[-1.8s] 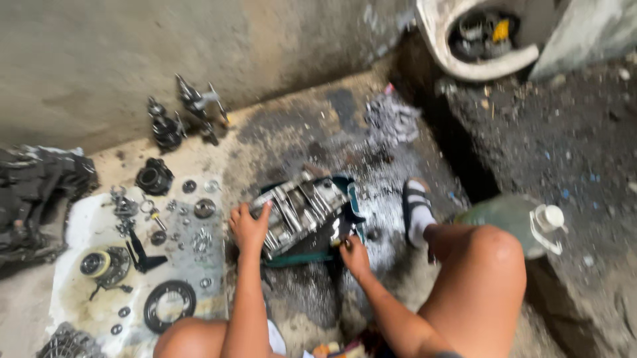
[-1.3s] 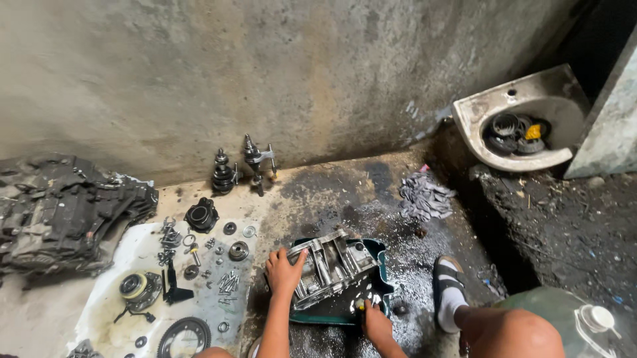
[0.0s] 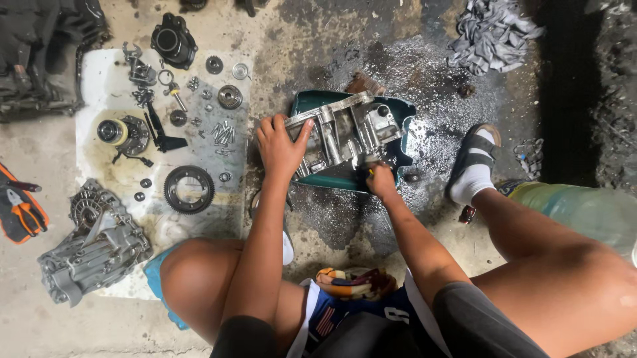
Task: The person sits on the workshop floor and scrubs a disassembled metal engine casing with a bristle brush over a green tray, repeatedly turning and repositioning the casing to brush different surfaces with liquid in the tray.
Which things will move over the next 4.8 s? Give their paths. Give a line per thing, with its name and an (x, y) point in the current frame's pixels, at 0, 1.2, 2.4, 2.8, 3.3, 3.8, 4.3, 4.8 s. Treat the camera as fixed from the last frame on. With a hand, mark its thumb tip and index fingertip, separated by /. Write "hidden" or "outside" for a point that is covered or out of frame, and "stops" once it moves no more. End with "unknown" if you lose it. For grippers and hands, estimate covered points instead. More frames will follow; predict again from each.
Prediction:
silver metal engine casing: (336, 134) (332, 132) (325, 136) (325, 136) (322, 135) stops
yellow-handled bristle brush: (371, 170) (397, 128) (387, 119) (384, 113) (389, 126) (382, 121) stops
left hand: (311, 125)/(284, 118) (322, 142)/(292, 112) (318, 141)/(288, 110) (316, 143)/(285, 111) (310, 144)/(280, 113) (304, 145)/(272, 114) stops
right hand: (369, 173)/(361, 159) (382, 132)/(379, 124) (390, 104)/(384, 99) (394, 99)/(389, 101) (384, 111)/(386, 107) (391, 100)/(385, 97) (390, 104)/(384, 98) (386, 106)/(380, 101)

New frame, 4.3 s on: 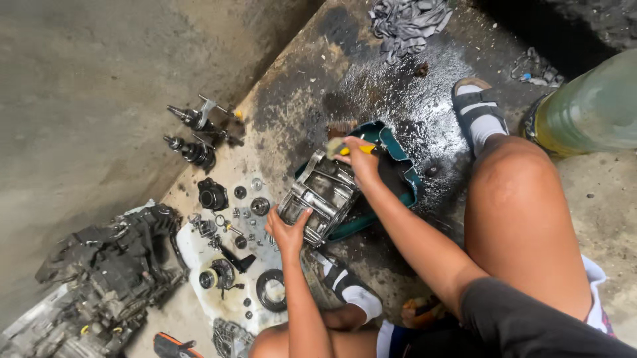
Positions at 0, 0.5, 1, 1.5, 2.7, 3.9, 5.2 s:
yellow-handled bristle brush: (353, 149) (351, 152) (348, 173) (334, 128) (341, 164) (326, 158) (327, 157)
left hand: (311, 212)/(278, 206) (311, 211)/(278, 205) (314, 207)/(282, 200) (317, 201)/(284, 195) stops
right hand: (347, 140)/(340, 139) (345, 144)/(339, 143) (339, 166)/(335, 164) (327, 135)/(324, 130) (332, 171)/(330, 158) (319, 165)/(320, 156) (329, 171)/(323, 161)

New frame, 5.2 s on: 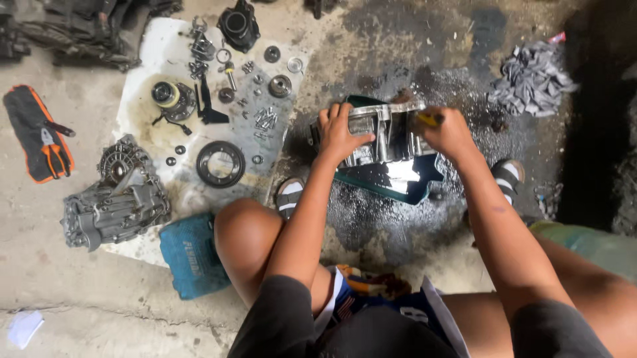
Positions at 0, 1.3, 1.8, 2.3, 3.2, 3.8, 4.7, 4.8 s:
yellow-handled bristle brush: (426, 119) (430, 123) (428, 118) (430, 141) (401, 182) (421, 183) (429, 127) (438, 125)
left hand: (372, 138)/(351, 105) (374, 137)/(352, 103) (371, 138)/(351, 105) (369, 143)/(349, 111) (361, 146)/(340, 115) stops
right hand: (414, 131)/(417, 118) (418, 125)/(420, 115) (417, 132)/(418, 124) (416, 144)/(420, 141) (393, 186)/(401, 169) (414, 177)/(412, 173) (425, 126)/(429, 121) (423, 125)/(428, 120)

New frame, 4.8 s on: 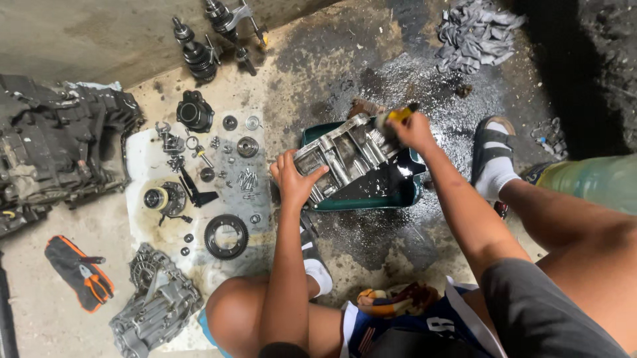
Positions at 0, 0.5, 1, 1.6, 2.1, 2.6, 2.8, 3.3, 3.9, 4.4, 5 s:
yellow-handled bristle brush: (396, 116) (392, 113) (406, 129) (408, 140) (367, 159) (362, 152) (369, 155) (368, 153) (383, 161) (374, 161) (382, 138)
right hand: (381, 123)/(386, 115) (378, 118)/(389, 120) (395, 127)/(397, 122) (395, 146)/(396, 135) (359, 163)/(354, 151) (365, 165)/(363, 157) (367, 161)/(368, 155) (365, 158)/(364, 151) (374, 168)/(378, 165) (368, 162)/(373, 152) (364, 148)/(368, 139)

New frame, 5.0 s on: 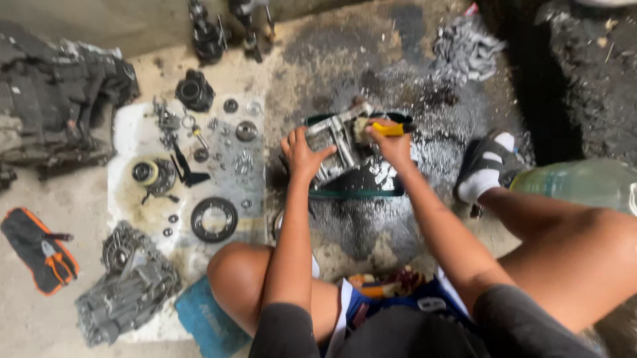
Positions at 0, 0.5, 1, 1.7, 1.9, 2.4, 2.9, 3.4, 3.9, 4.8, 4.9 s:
silver metal engine casing: (340, 145) (336, 142) (335, 144) (338, 142) (338, 143) (346, 146) (361, 149) (361, 150) (369, 153) (368, 146) (382, 141)
yellow-handled bristle brush: (383, 129) (354, 125) (355, 114) (370, 117) (381, 138) (381, 160) (386, 184) (383, 185) (377, 190) stops
left hand: (334, 150)/(306, 129) (333, 148)/(305, 128) (336, 148)/(308, 127) (335, 147)/(308, 127) (335, 148)/(308, 128) (329, 147)/(300, 130) (354, 124)/(322, 125) (357, 131)/(321, 137) (355, 149)/(318, 153) (352, 143)/(319, 146) (359, 141)/(328, 146)
right hand: (366, 137)/(370, 130) (354, 134)/(350, 121) (351, 123)/(358, 120) (361, 136)/(370, 136) (369, 141)/(378, 143) (368, 161)/(372, 154) (381, 181)/(386, 183) (378, 177)/(380, 178) (374, 183)/(381, 192) (375, 188)/(375, 185) (375, 187)/(375, 184)

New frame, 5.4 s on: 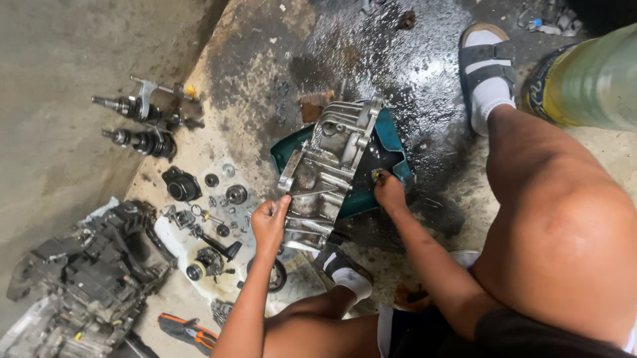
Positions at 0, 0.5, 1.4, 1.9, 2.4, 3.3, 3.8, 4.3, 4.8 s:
silver metal engine casing: (326, 174) (322, 171) (316, 179) (325, 173) (332, 163) (330, 179) (335, 183) stops
yellow-handled bristle brush: (379, 177) (365, 161) (340, 139) (342, 117) (307, 108) (362, 97) (344, 108) (324, 134) (311, 119)
left hand: (286, 197)/(278, 218) (283, 194)/(278, 202) (317, 206)/(287, 193) (325, 193)/(290, 181) (327, 190)/(292, 176) (326, 203)/(289, 197) (335, 204)/(301, 204) stops
right hand: (377, 176)/(376, 167) (367, 169)/(359, 152) (336, 153)/(333, 138) (344, 139)/(333, 124) (313, 137)/(308, 116) (356, 115)/(351, 102) (344, 124)/(338, 107) (329, 149)/(343, 131) (307, 130)/(317, 128)

